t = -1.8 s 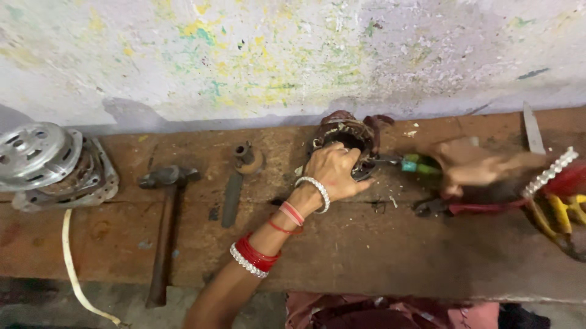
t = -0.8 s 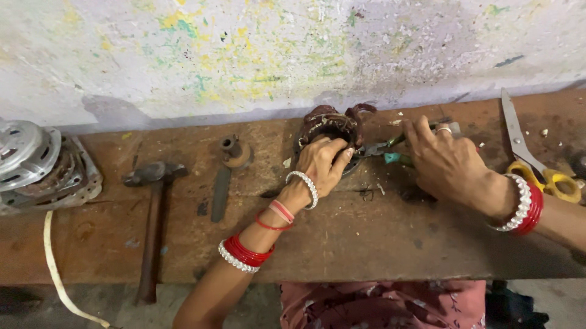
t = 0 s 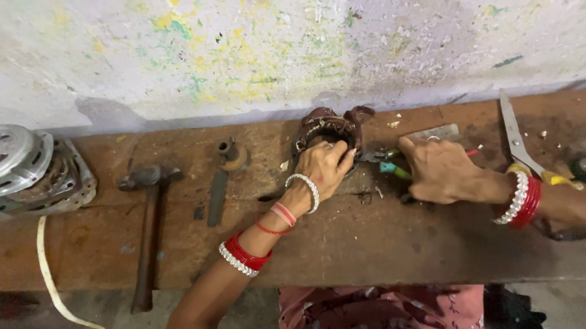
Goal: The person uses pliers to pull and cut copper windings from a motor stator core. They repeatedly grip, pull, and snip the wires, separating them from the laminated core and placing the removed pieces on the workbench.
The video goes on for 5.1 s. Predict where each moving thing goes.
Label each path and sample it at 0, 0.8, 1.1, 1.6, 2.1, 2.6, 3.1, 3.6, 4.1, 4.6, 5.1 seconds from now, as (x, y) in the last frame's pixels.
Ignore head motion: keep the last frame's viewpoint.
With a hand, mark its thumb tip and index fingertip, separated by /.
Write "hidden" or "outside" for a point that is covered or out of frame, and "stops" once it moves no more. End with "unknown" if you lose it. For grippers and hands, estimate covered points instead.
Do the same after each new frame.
motor stator core: (327, 144) (332, 146) (331, 148) (336, 149) (336, 149) (336, 149) (332, 149) (286, 135) stops
green-handled pliers: (388, 161) (413, 138) (412, 141) (416, 149) (442, 141) stops
copper winding bundle with paper insulation: hidden (376, 110) (371, 127) (339, 141) (338, 145) (318, 149) (308, 148) (321, 152) (348, 160) stops
left hand: (353, 150)/(340, 156) (351, 155)/(341, 156) (349, 147)/(339, 147) (346, 145)/(348, 142) (332, 135)/(345, 138) (313, 129)/(322, 139) (300, 125)/(312, 137) (317, 136)/(330, 141) (353, 154)/(360, 154) (352, 152)/(354, 161) (352, 149)/(356, 161)
right hand: (410, 175)/(410, 152) (426, 171)/(404, 122) (432, 159)/(420, 127) (429, 144)/(421, 124) (461, 156)/(452, 123) (429, 156)/(425, 115) (358, 165)/(339, 147) (327, 144)/(309, 119) (365, 152)/(371, 145) (363, 163)/(371, 147) (369, 157)/(370, 152)

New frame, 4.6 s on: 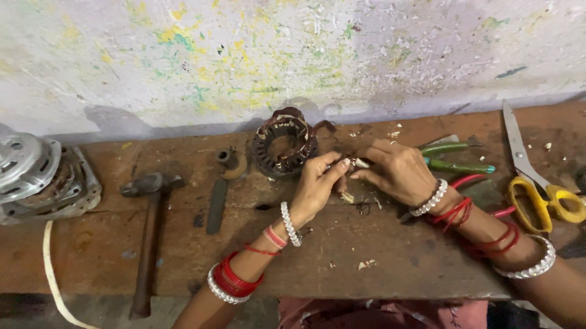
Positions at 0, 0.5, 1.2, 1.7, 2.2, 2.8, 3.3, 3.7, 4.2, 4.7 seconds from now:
green-handled pliers: (432, 156) (432, 156) (432, 156) (432, 156) (415, 158) (390, 143) (383, 165) (387, 145) (398, 143) (398, 138)
copper winding bundle with paper insulation: (342, 175) (346, 173) (341, 181) (341, 170) (336, 169) (332, 169) (336, 168) (334, 168) (342, 167) (338, 165)
left hand: (346, 162)/(348, 172) (346, 160)/(350, 172) (345, 168)/(351, 179) (348, 166)/(351, 166) (336, 180)/(330, 150) (336, 180)/(328, 155) (339, 181)/(323, 154) (340, 181)/(326, 158) (326, 186)/(345, 171) (346, 182)/(348, 170)
right hand: (357, 174)/(364, 158) (363, 168)/(364, 163) (364, 172)/(358, 159) (411, 139)/(401, 130) (437, 172)/(424, 133) (396, 159)/(388, 127) (387, 175)/(381, 138) (384, 170)/(383, 134) (397, 156)/(400, 138) (404, 170)/(395, 133)

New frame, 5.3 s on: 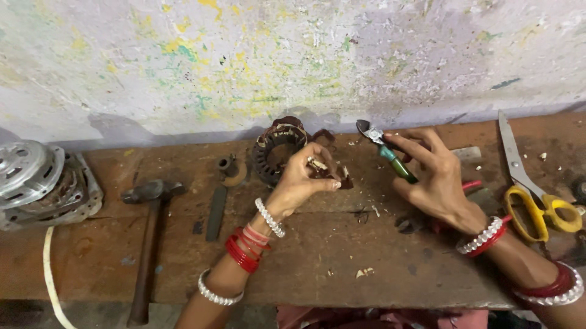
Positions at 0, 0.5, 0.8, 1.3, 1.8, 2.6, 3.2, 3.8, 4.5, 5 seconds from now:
green-handled pliers: (387, 147) (368, 183) (373, 185) (370, 183) (386, 158) (379, 163) stops
copper winding bundle with paper insulation: (333, 175) (330, 178) (332, 180) (329, 179) (338, 181) (358, 188) (364, 182) (353, 184) (356, 181) (342, 186)
left hand: (339, 184)/(332, 157) (335, 188)/(329, 161) (333, 191)/(330, 164) (331, 191)/(328, 168) (328, 198)/(335, 171) (332, 196)/(348, 189) (356, 193)/(364, 168) (350, 178)/(357, 184) (352, 182)/(355, 175) (348, 176)/(351, 177)
right hand: (401, 179)/(390, 137) (393, 196)/(369, 160) (396, 196)/(367, 160) (386, 189)/(364, 161) (402, 185)/(387, 145) (376, 191)/(368, 178) (377, 180)/(372, 174) (376, 180)/(375, 162) (386, 168)/(379, 167) (381, 177)/(375, 170)

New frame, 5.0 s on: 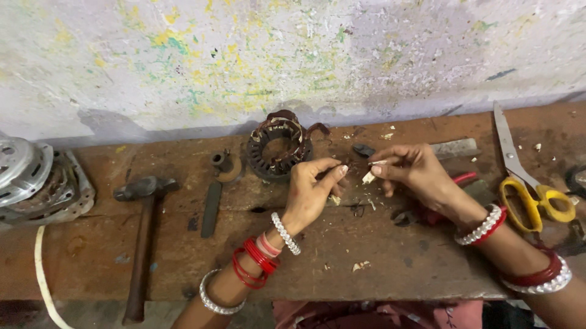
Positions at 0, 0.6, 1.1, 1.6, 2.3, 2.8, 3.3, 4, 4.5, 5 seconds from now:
copper winding bundle with paper insulation: (337, 180) (340, 174) (336, 166) (340, 167) (335, 157) (349, 166) (343, 166) (348, 169) (341, 175) (347, 177)
left hand: (343, 169)/(346, 170) (337, 169)/(344, 166) (332, 163)/(335, 157) (338, 171)/(338, 157) (331, 165)/(332, 151) (347, 180)/(347, 165) (339, 169)/(338, 154) (347, 170)/(338, 152) (346, 172)/(346, 164) (350, 183)/(351, 168)
right hand: (377, 170)/(371, 163) (377, 174)/(375, 166) (363, 191)/(361, 172) (359, 192)/(357, 179) (369, 171)/(368, 161) (360, 184)/(363, 182) (378, 164)/(372, 149) (378, 166)/(370, 165) (369, 178)/(369, 155) (366, 183)/(372, 167)

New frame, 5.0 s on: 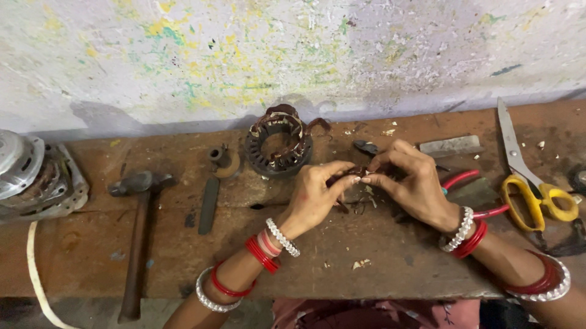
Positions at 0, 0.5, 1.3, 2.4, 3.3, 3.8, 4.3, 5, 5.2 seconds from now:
green-handled pliers: (371, 148) (371, 148) (371, 148) (371, 148) (371, 148) (371, 148) (371, 148) (387, 158) (386, 148)
copper winding bundle with paper insulation: (350, 174) (346, 172) (359, 173) (343, 170) (339, 187) (343, 179) (342, 172) (330, 169) (333, 167)
left hand: (352, 180)/(354, 165) (350, 173)/(350, 161) (360, 189)/(354, 167) (347, 175)/(348, 162) (347, 172)/(351, 161) (351, 168)/(354, 155) (354, 176)/(356, 162) (333, 177)/(335, 163) (331, 178)/(335, 165)
right hand: (369, 180)/(375, 164) (369, 177)/(380, 168) (380, 170)/(381, 158) (378, 164)/(376, 163) (374, 168)/(370, 151) (375, 162)/(375, 163) (376, 161)/(380, 152) (408, 188)/(405, 147) (406, 176)/(410, 136)

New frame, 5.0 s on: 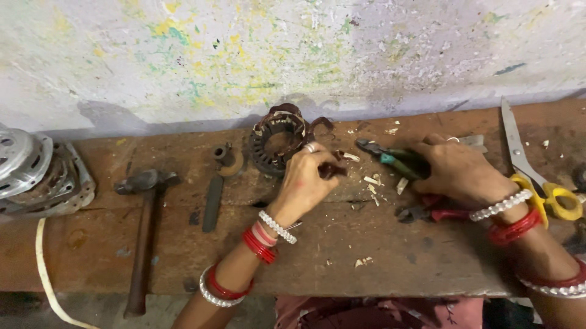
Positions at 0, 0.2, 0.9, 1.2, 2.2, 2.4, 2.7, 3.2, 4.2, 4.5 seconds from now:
green-handled pliers: (389, 155) (388, 145) (385, 140) (402, 129) (377, 155) (380, 153) (381, 153) (380, 153) (398, 137) (386, 135)
left hand: (335, 175)/(337, 161) (332, 176)/(337, 163) (330, 179)/(338, 172) (334, 178)/(337, 175) (387, 269)/(383, 264) (390, 294)/(392, 284) (401, 314)/(414, 298) (386, 274)/(414, 256) (333, 171)/(344, 159) (332, 170)/(339, 159)
right hand: (410, 186)/(407, 145) (408, 174)/(412, 134) (400, 171)/(400, 130) (403, 167)/(407, 124) (398, 182)/(394, 142) (400, 182)/(397, 140) (400, 182)/(396, 141) (400, 183)/(397, 141) (404, 168)/(409, 128) (399, 171)/(401, 132)

